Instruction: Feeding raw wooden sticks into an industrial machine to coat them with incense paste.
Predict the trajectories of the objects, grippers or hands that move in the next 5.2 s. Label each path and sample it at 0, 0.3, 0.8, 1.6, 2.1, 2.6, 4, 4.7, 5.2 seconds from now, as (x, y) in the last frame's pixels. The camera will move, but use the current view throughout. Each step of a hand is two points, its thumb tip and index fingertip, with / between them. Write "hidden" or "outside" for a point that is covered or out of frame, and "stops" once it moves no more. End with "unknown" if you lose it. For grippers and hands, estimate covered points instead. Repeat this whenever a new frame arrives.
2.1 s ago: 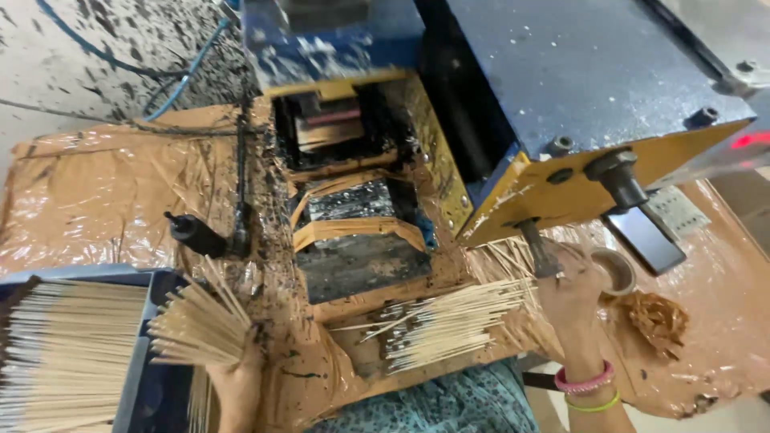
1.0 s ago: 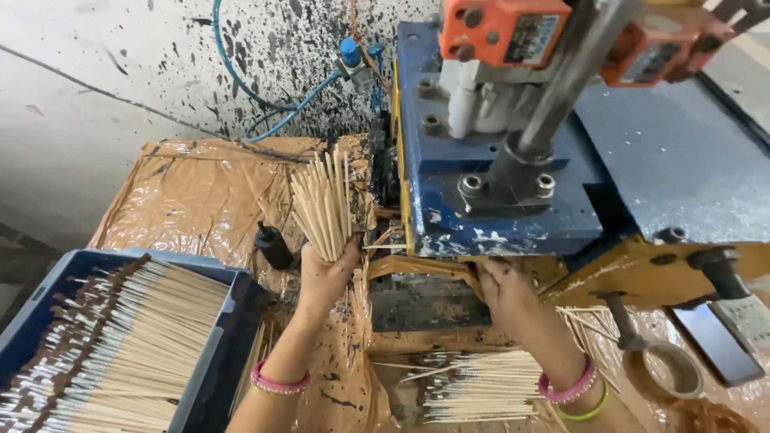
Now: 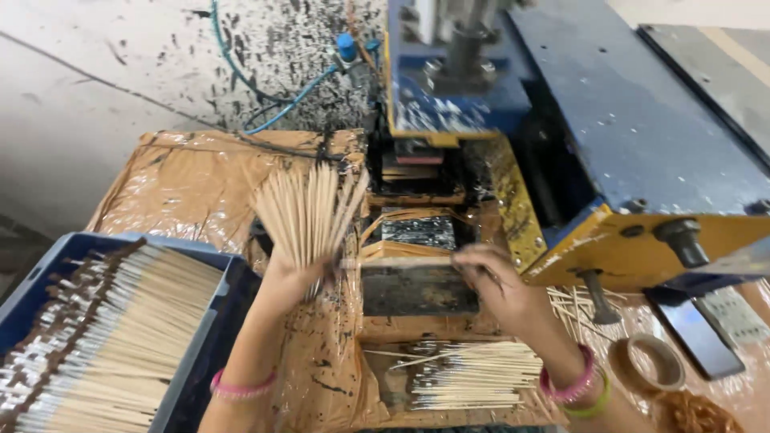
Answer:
bundle of wooden sticks: (307, 219) (318, 193) (307, 281) (278, 193) (318, 193) (255, 297) (274, 301) (285, 187) (318, 189)
thin wooden stick: (399, 261) (409, 232) (440, 256) hidden hidden hidden hidden hidden hidden
thin wooden stick: hidden hidden hidden (377, 230) (408, 228) hidden hidden hidden hidden
thin wooden stick: hidden hidden hidden hidden hidden hidden hidden (381, 230) (400, 227)
left hand: (331, 259)/(335, 249) (354, 228)/(360, 223) (322, 299)/(326, 293) (319, 228)/(322, 222) (351, 229)/(354, 221) (299, 326)/(304, 317) (299, 323)/(301, 314) (327, 228)/(328, 223) (350, 225)/(354, 215)
right hand: (473, 274)/(459, 262) (472, 252)/(458, 238) (530, 285)/(527, 273) (451, 253)/(426, 233) (470, 245)/(459, 226) (591, 341)/(592, 333) (553, 305)/(546, 283) (450, 248)/(429, 234) (463, 241)/(452, 228)

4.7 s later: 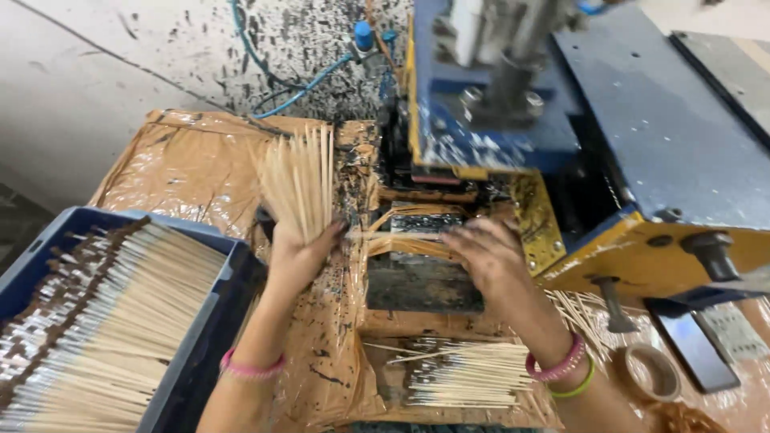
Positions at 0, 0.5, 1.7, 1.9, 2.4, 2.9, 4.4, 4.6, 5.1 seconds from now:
bundle of wooden sticks: (301, 186) (333, 190) (326, 184) (323, 188) (274, 306) (340, 261) (331, 252) (310, 177) (330, 184)
thin wooden stick: (397, 236) (415, 233) hidden hidden hidden hidden hidden hidden hidden
thin wooden stick: hidden hidden hidden hidden hidden hidden (418, 287) (398, 226) (417, 226)
left hand: (341, 230)/(342, 225) (363, 228)/(368, 218) (351, 221)/(357, 213) (356, 223)/(361, 213) (300, 320)/(300, 310) (354, 298)/(358, 289) (353, 291)/(353, 275) (342, 221)/(348, 215) (360, 225)/(367, 220)
right hand: (467, 258)/(446, 243) (479, 250)/(468, 236) (476, 251)/(459, 233) (484, 262)/(474, 254) (569, 326)/(569, 311) (471, 300)/(464, 289) (479, 297)/(469, 285) (461, 245)/(439, 227) (476, 244)/(465, 229)

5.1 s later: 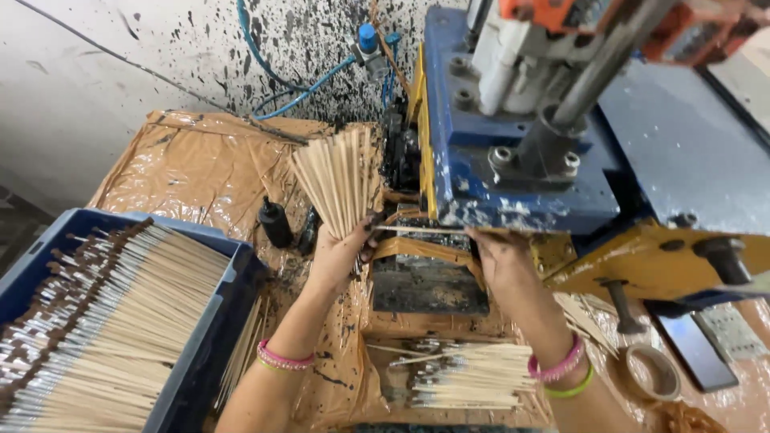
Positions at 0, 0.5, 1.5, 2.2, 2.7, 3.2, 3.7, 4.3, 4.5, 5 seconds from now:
bundle of wooden sticks: (337, 186) (332, 323) (329, 191) (402, 339) (335, 187) (306, 220) (405, 335) (335, 182) (333, 184) (263, 301)
thin wooden stick: hidden hidden hidden (447, 340) (416, 232) (439, 252) hidden hidden hidden hidden
thin wooden stick: hidden hidden hidden hidden hidden hidden (445, 337) (398, 227) (416, 227) hidden
left hand: (366, 228)/(373, 223) (345, 346)/(355, 337) (360, 228)/(367, 230) (382, 359)/(382, 345) (364, 221)/(369, 220) (342, 256)/(350, 256) (382, 342)/(387, 336) (366, 218)/(374, 212) (363, 219)/(370, 217) (309, 320)/(311, 318)
right hand: (482, 249)/(471, 234) (551, 347)/(558, 330) (487, 250)/(474, 235) (484, 348)/(478, 330) (481, 260)/(465, 233) (522, 282)/(509, 263) (494, 344)/(486, 317) (485, 259)/(472, 238) (479, 248)/(470, 235) (583, 338)/(593, 325)

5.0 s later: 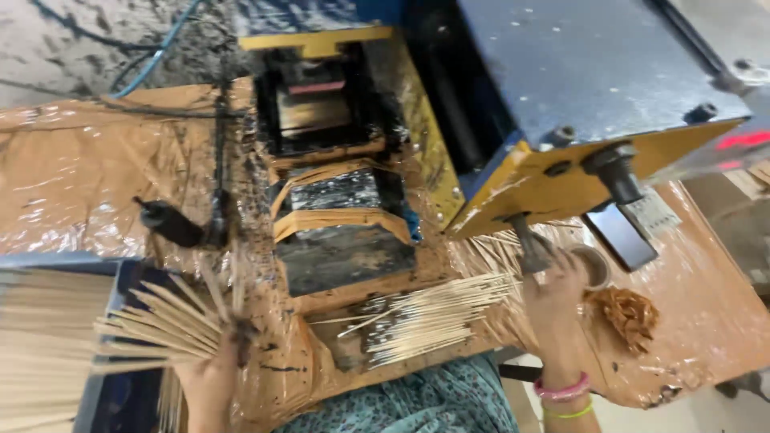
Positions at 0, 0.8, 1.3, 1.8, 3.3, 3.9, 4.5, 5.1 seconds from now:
bundle of wooden sticks: (172, 327) (219, 172) (228, 293) (325, 329) (352, 351) (218, 173) (202, 336) (211, 237)
thin wooden stick: hidden (299, 205) (374, 241) hidden hidden hidden hidden hidden
thin wooden stick: hidden hidden hidden hidden (380, 315) (295, 208) hidden hidden
left hand: (236, 329)/(239, 326) (266, 211)/(265, 209) (253, 313)/(256, 300) (295, 335)/(299, 333) (330, 359)/(328, 345) (263, 213)/(265, 211) (233, 352)/(236, 335) (243, 276)/(250, 267)
right hand: (519, 269)/(525, 254) (402, 221)/(387, 208) (459, 243)/(444, 226) (404, 295)/(390, 277) (421, 309)/(402, 280) (401, 224)/(383, 204) (510, 252)/(509, 236) (379, 246)/(361, 240)

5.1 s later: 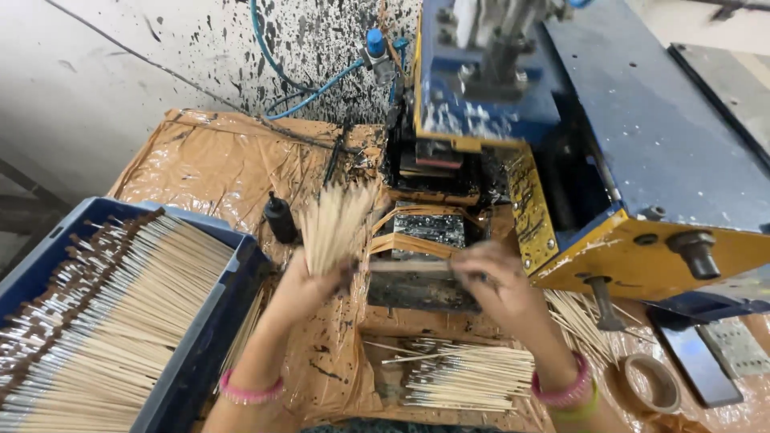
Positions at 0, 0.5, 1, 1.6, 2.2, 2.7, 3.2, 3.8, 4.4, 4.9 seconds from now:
bundle of wooden sticks: (331, 229) (352, 172) (285, 278) (275, 229) (318, 270) (305, 193) (339, 184) (301, 231) (358, 276) (336, 186)
thin wooden stick: (411, 266) (423, 220) hidden hidden hidden hidden hidden hidden hidden hidden
thin wooden stick: hidden hidden hidden (390, 276) (421, 307) (401, 232) (418, 231) (439, 264) hidden hidden
thin wooden stick: hidden hidden hidden hidden hidden hidden hidden hidden (413, 300) (391, 233)
left hand: (344, 267)/(350, 261) (373, 216)/(375, 223) (305, 302)/(308, 290) (322, 266)/(325, 257) (334, 305)/(334, 297) (346, 229)/(351, 240) (365, 229)/(365, 230) (331, 270)/(342, 262) (352, 308)/(363, 306) (359, 224)/(356, 228)
right hand: (462, 274)/(451, 263) (480, 249)/(469, 226) (571, 320)/(560, 303) (457, 292)/(454, 279) (489, 327)/(489, 312) (472, 251)/(447, 232) (480, 268)/(465, 231) (512, 292)/(505, 269) (475, 306)/(465, 292) (476, 270)/(466, 249)

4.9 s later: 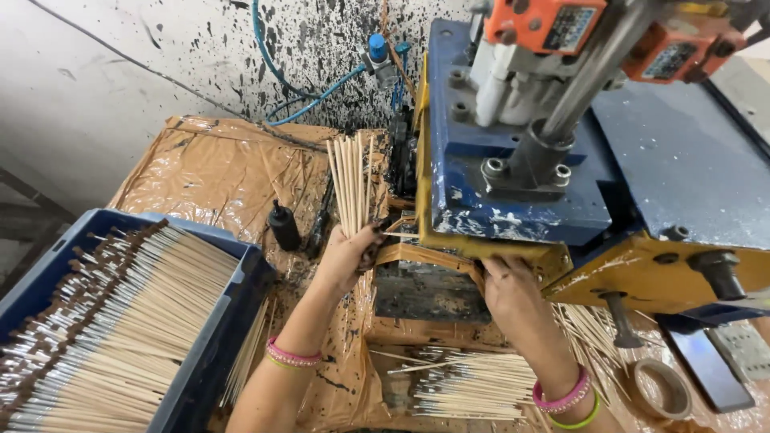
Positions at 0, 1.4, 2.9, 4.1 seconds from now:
bundle of wooden sticks: (351, 189) (348, 185) (357, 179) (312, 307)
thin wooden stick: hidden hidden (427, 233) (520, 314)
left hand: (374, 227)/(372, 231) (373, 225)/(372, 231) (374, 223)/(378, 234) (326, 325)/(335, 309)
right hand: (493, 273)/(482, 253) (489, 254)/(470, 231) (485, 254)/(462, 228) (605, 363)/(595, 332)

